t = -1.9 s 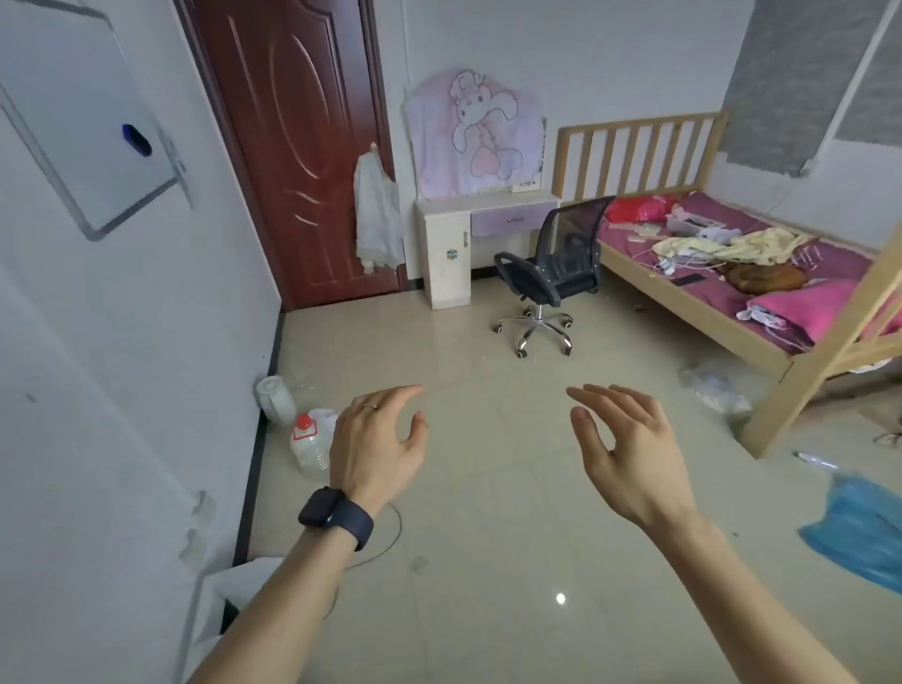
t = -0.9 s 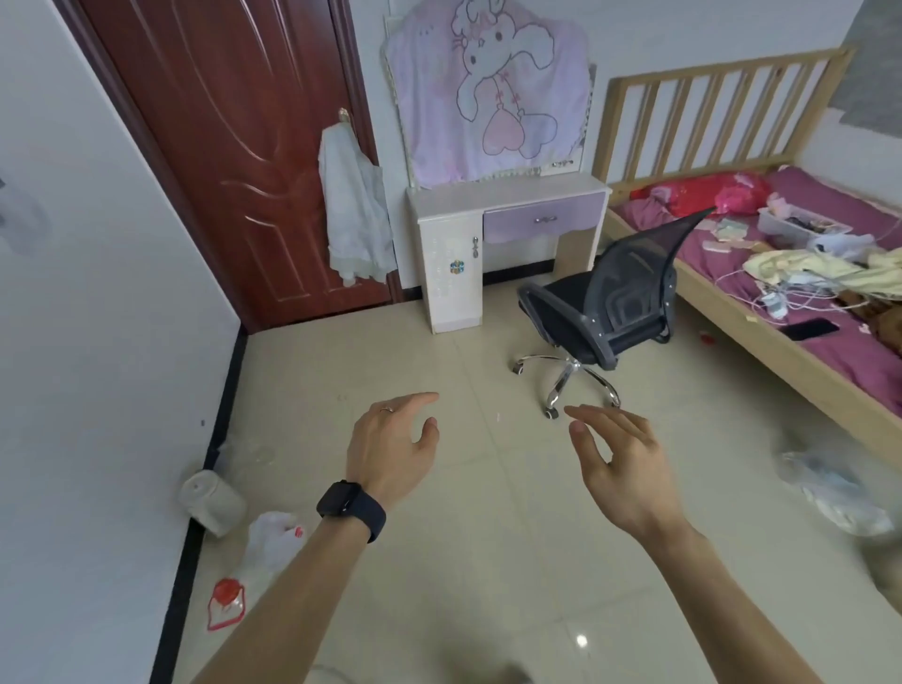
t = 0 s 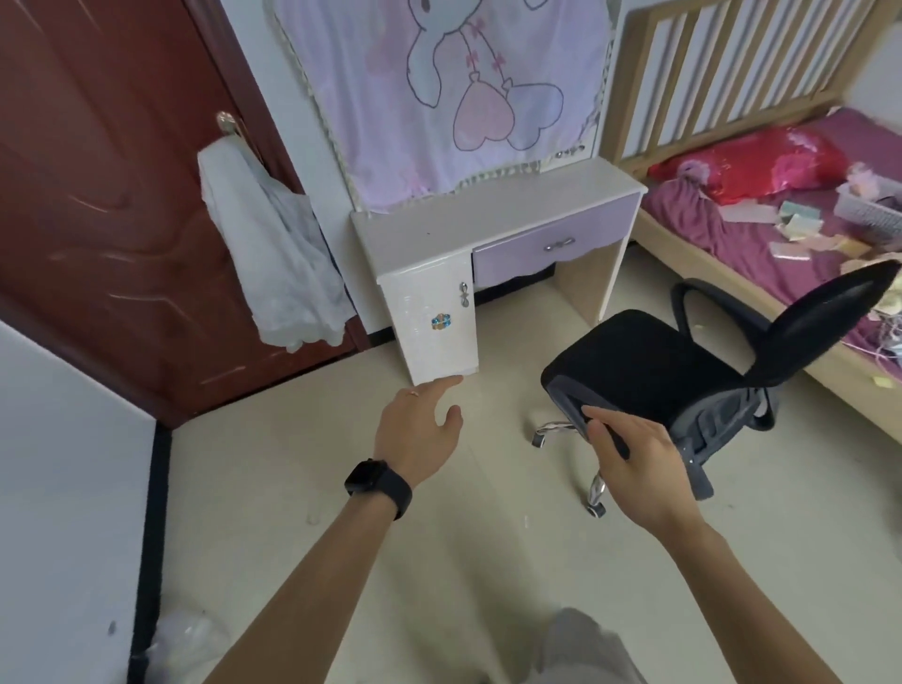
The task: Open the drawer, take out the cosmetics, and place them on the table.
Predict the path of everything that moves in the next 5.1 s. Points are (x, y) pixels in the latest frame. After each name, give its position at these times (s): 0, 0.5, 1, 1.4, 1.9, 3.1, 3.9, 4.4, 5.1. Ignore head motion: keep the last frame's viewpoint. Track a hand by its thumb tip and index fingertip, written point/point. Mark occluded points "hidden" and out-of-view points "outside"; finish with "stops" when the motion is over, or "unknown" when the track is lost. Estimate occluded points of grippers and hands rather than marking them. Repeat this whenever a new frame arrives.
lilac-fronted drawer: (557, 243) (557, 243) (557, 243) (557, 243) (562, 236) (569, 251) (565, 249) (575, 260) (570, 259)
left hand: (452, 407)/(458, 378) (472, 261)/(476, 244) (485, 225)/(489, 213) (505, 215)/(510, 205) (505, 225)/(510, 216) (504, 225)/(510, 214) (513, 227)/(516, 212) (516, 225)/(518, 218) (517, 226)/(518, 219)
right hand: (598, 426)/(585, 424) (564, 258)/(557, 257) (551, 219)/(551, 222) (551, 227)/(551, 235) (542, 218)/(543, 237) (545, 245)/(576, 238) (538, 243)/(561, 249) (549, 260)/(577, 264) (541, 255)/(566, 266)

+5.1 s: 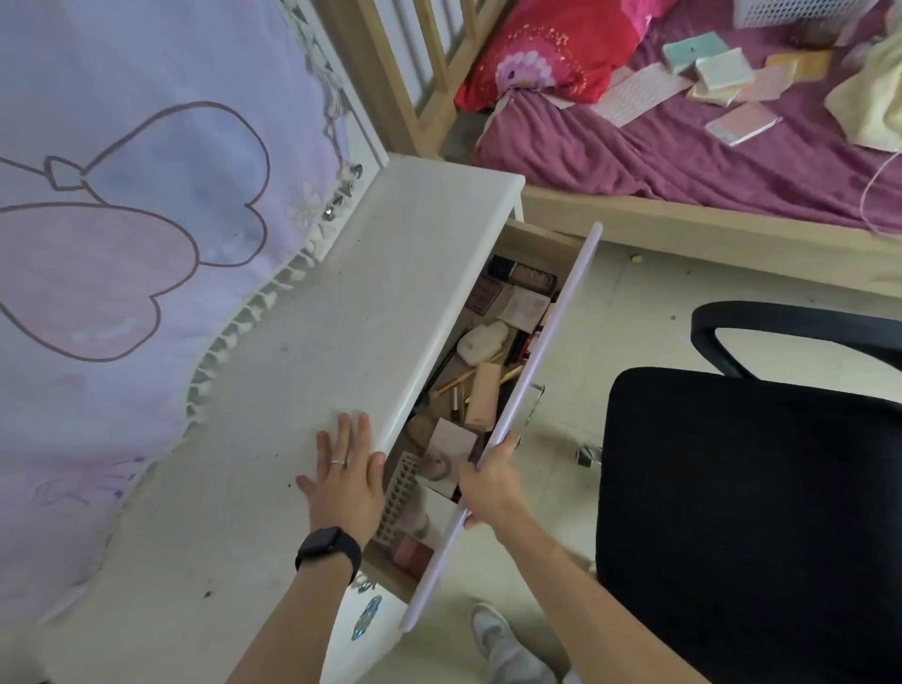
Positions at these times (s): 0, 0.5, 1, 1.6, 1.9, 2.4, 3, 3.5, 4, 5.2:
silver rectangular makeup palette: (447, 456) (447, 456) (447, 456) (447, 456) (474, 449) (390, 487) (285, 520) (197, 557) (155, 579) (130, 587)
pale square compact: (427, 515) (427, 515) (427, 515) (427, 515) (427, 515) (427, 515) (447, 515) (365, 508) (176, 522) (145, 531)
left hand: (374, 451)/(360, 415) (376, 451)/(358, 415) (368, 514)/(359, 438) (481, 490)/(445, 440) (474, 482)/(481, 423) (389, 505)/(358, 438) (268, 548)/(230, 492) (174, 600)/(147, 540) (115, 625)/(81, 572) (122, 638)/(87, 599)
right hand: (461, 463)/(513, 431) (463, 462)/(515, 429) (488, 473)/(512, 450) (504, 452)/(538, 431) (501, 463)/(527, 436) (469, 491)/(463, 453) (438, 540)/(433, 487) (307, 551)/(332, 475) (134, 558)/(153, 503) (165, 564)/(144, 507)

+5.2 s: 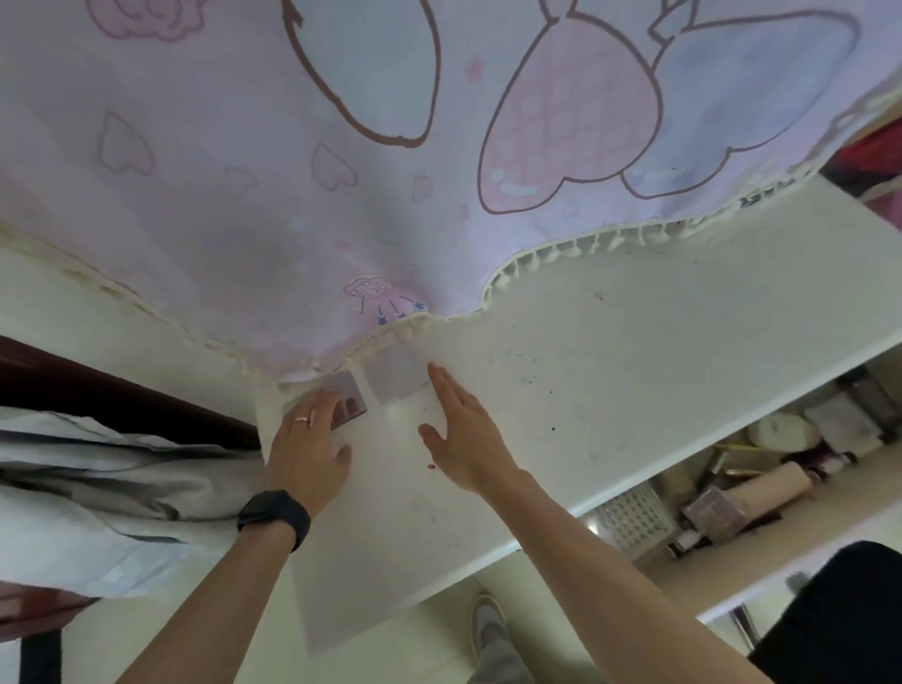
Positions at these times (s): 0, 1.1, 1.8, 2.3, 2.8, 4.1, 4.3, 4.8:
false eyelash box: (633, 522) (649, 525) (716, 540) (808, 425) (816, 262) (779, 233) stops
peach cosmetic tube: (771, 489) (771, 489) (771, 489) (771, 489) (771, 489) (771, 489) (771, 489) (748, 502)
left hand: (345, 449)/(334, 397) (630, 566)/(602, 497) (681, 538)/(682, 515) (715, 391)/(699, 362) (700, 338)/(683, 292) (697, 387)/(701, 366) (751, 533)/(777, 517) (718, 528)/(705, 491)
right hand: (426, 423)/(434, 361) (717, 629)/(708, 584) (734, 600)/(745, 556) (830, 438)/(849, 424) (834, 262)/(852, 268) (815, 493)/(813, 481) (805, 551)/(793, 537) (787, 526)/(755, 470)

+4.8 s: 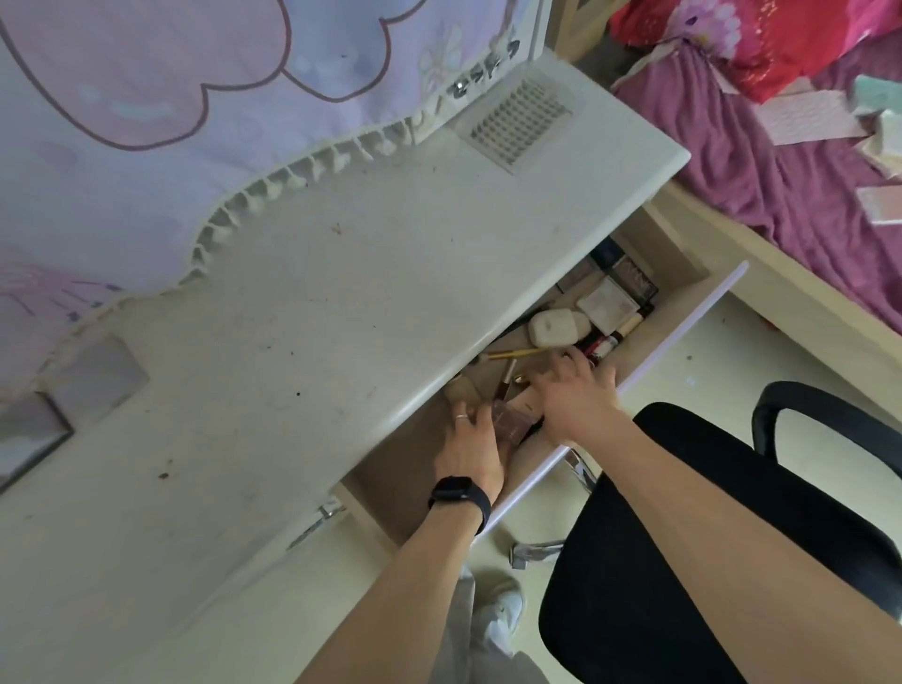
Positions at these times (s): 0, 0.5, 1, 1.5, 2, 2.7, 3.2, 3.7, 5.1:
small clear brown eyeshadow compact: (507, 422) (498, 443) (261, 464) (51, 492) (55, 505) (53, 507) (35, 518) stops
peach cosmetic tube: (528, 403) (521, 404) (420, 387) (239, 304) (203, 259) (201, 257) (188, 253) stops
small pink blush compact: (424, 533) (424, 533) (424, 533) (424, 533) (424, 533) (424, 533) (424, 533) hidden (313, 444)
beige foundation bottle with black cap: (461, 392) (461, 392) (461, 392) (461, 392) (461, 392) (461, 392) (461, 392) (461, 392) (461, 416)
left hand: (499, 437)/(488, 405) (489, 443)/(485, 425) (296, 480)/(253, 430) (88, 491)/(16, 468) (78, 516)/(35, 477) (62, 529)/(31, 478) (346, 504)/(350, 465) (452, 516)/(451, 527) (349, 460)/(326, 417)
right hand: (555, 417)/(530, 371) (536, 402)/(526, 386) (417, 389)/(414, 389) (220, 333)/(252, 309) (198, 290)/(223, 267) (230, 294)/(239, 241) (446, 490)/(430, 474) (514, 511)/(503, 494) (449, 440)/(479, 447)

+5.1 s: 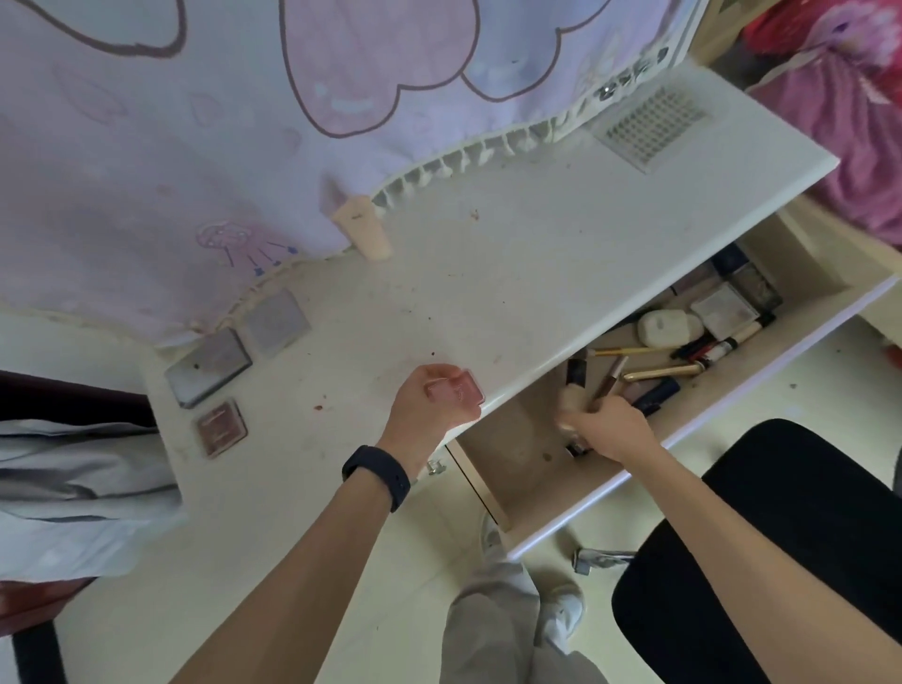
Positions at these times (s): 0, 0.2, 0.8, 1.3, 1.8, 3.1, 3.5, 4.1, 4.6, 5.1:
small pink blush compact: (455, 392) (443, 382) (344, 372) (287, 397) (278, 390) stops
beige foundation bottle with black cap: (572, 395) (589, 402) (433, 303) (384, 258) stops
white oval cosmetic bottle: (669, 329) (669, 329) (669, 329) (669, 329) (669, 329) (669, 329) (669, 329) (672, 333) (686, 361) (482, 344)
translucent square makeup palette: (723, 310) (723, 310) (723, 310) (723, 310) (723, 310) (723, 310) (723, 310) (717, 303) (733, 293) (657, 414)
left hand: (479, 413)/(460, 374) (464, 400)/(438, 361) (353, 392)/(343, 354) (305, 407)/(284, 381) (287, 399)/(269, 368) (652, 418)/(669, 383) (678, 367)/(705, 322) (657, 351)/(666, 310) (687, 370)/(683, 334) (496, 356)/(477, 333)
right hand: (556, 417)/(582, 429) (564, 418)/(579, 430) (418, 331)/(439, 308) (377, 288)/(404, 261) (399, 344)/(411, 306) (749, 435)/(758, 402) (756, 339)/(758, 316) (729, 325)/(749, 298) (742, 301)/(739, 306) (650, 415)/(653, 403)

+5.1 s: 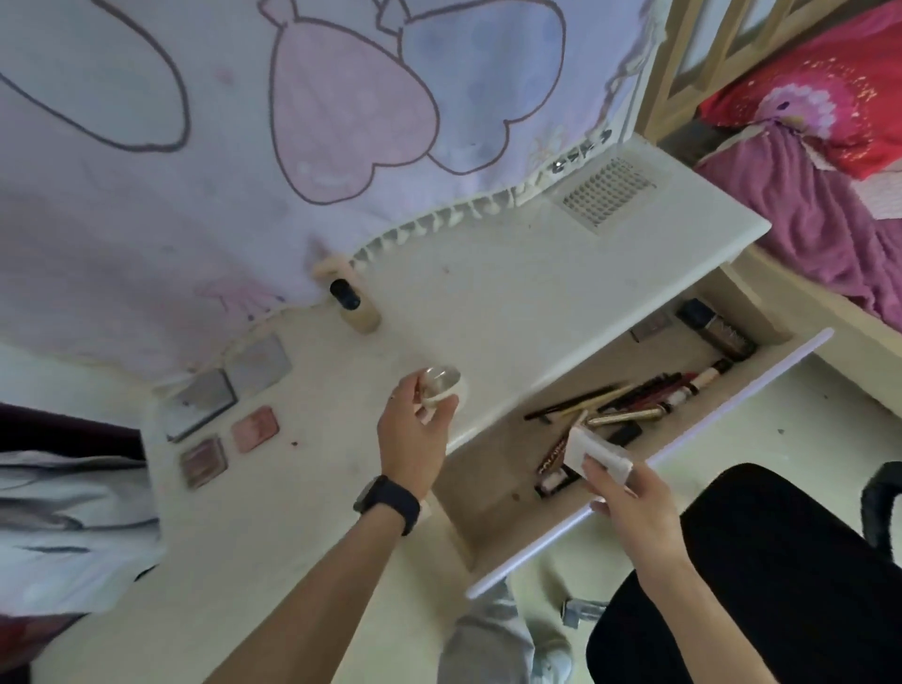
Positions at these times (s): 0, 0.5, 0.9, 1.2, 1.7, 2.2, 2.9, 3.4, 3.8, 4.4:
white oval cosmetic bottle: (440, 386) (382, 342) stops
translucent square makeup palette: (598, 454) (502, 448) (478, 455) (429, 465) (322, 424) (305, 398) (304, 396) (304, 396) hidden hidden
left hand: (452, 398)/(435, 377) (393, 356)/(375, 335) (377, 379)/(357, 366) (405, 458)/(406, 442) (277, 447)/(277, 433) (254, 470)/(243, 432) (373, 478)/(374, 433) (625, 469)/(635, 429) (669, 379)/(671, 338) (638, 372)/(658, 349)
right hand: (590, 456)/(593, 444) (495, 459)/(490, 434) (499, 476)/(465, 444) (428, 470)/(418, 452) (331, 429)/(340, 398) (323, 388)/(329, 379) (472, 506)/(455, 484) (712, 495)/(720, 463) (752, 369)/(758, 348) (721, 357)/(728, 328)

